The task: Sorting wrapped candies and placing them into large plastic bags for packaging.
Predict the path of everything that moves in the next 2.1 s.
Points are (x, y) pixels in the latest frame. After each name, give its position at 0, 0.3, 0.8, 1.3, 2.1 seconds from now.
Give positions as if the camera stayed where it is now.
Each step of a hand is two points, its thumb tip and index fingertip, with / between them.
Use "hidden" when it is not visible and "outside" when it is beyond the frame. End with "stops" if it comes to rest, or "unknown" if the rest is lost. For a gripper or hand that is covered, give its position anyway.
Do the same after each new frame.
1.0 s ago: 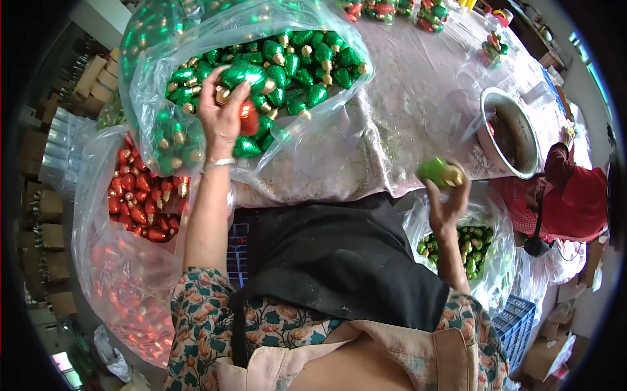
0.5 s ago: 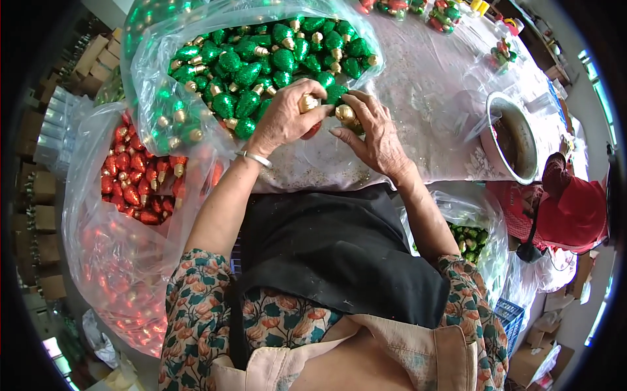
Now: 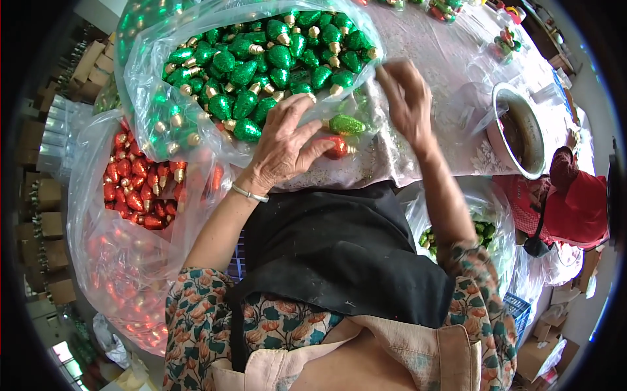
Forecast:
red glitter bulb ornament: (335, 148) (321, 148) stops
lime green glitter bulb ornament: (347, 125) (347, 125) (333, 129) (322, 132) (319, 119)
emerald green glitter bulb ornament: (342, 80) (337, 83) (332, 135) (345, 153) (345, 153)
left hand: (329, 141)/(318, 124) (316, 146)/(306, 132) (307, 153)/(306, 143) (304, 154)/(306, 148) (307, 144)/(306, 139)
right hand: (371, 76)/(371, 67) (336, 88)/(331, 69) (339, 130)/(329, 100) (330, 146)/(321, 139) (342, 158)/(339, 148)

